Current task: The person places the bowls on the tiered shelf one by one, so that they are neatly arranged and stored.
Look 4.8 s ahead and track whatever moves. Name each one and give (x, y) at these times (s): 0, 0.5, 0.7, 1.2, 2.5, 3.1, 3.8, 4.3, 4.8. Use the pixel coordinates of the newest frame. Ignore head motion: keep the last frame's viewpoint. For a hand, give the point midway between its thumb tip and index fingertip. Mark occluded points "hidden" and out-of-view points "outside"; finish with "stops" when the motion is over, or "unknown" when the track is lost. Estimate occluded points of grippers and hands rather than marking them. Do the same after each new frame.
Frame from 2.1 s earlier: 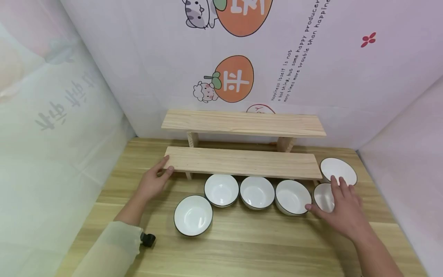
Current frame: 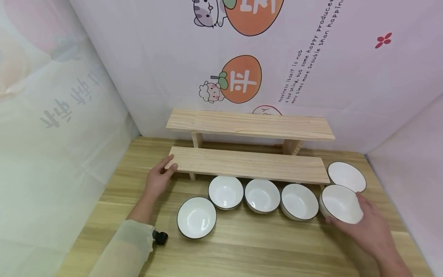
white bowl with dark rim: (341, 206) (341, 202) (341, 199) (340, 193) (318, 174) (304, 169) (289, 163) (279, 158) (269, 154)
right hand: (348, 205) (349, 200) (348, 198) (347, 191) (323, 172) (309, 167) (295, 161) (285, 156) (273, 152)

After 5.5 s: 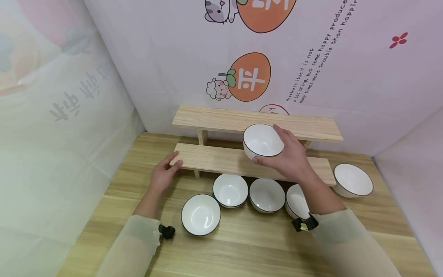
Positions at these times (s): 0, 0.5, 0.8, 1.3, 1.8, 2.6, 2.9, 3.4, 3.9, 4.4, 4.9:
white bowl with dark rim: (263, 143) (250, 136) (243, 132) (234, 127) (224, 120) (216, 112) stops
right hand: (268, 141) (255, 134) (249, 130) (239, 125) (230, 118) (220, 111) (219, 108) (217, 107) (223, 109) (231, 112) (242, 118)

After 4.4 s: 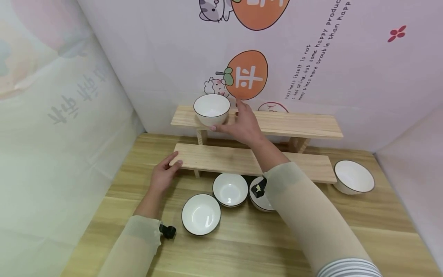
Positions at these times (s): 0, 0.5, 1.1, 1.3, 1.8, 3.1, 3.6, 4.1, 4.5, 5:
right hand: (229, 111) (240, 117) (248, 128) (252, 132) (265, 139) (285, 158) (292, 169) (298, 180) (308, 187) (313, 195)

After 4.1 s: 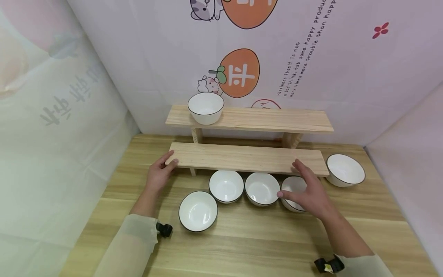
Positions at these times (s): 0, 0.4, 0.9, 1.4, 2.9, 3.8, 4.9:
white bowl with dark rim: (297, 194) (297, 194) (297, 194) (301, 195) (305, 193) (300, 182) (283, 162)
right hand: (292, 175) (301, 181) (306, 189) (306, 193) (310, 192) (308, 182) (295, 162)

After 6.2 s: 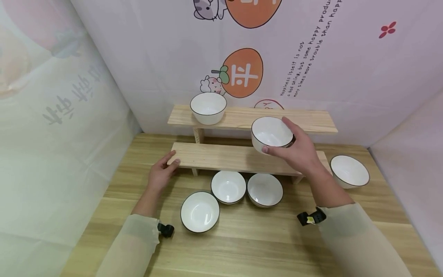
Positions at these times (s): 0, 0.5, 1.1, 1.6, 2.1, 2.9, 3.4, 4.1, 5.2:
white bowl with dark rim: (271, 135) (265, 124) (256, 117) (250, 114) (248, 110) stops
right hand: (278, 132) (271, 120) (258, 114) (255, 111) (254, 107) (251, 104) (253, 105) (263, 109) (278, 123)

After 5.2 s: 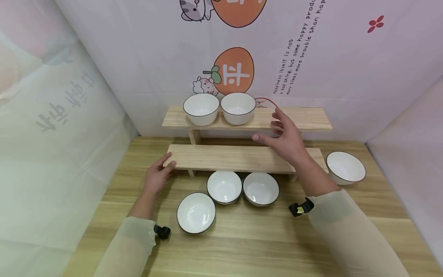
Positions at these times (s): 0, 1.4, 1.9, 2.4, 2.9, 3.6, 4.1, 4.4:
right hand: (270, 121) (300, 140) (314, 144) (323, 148) (333, 154) (347, 161) (353, 164) (353, 166)

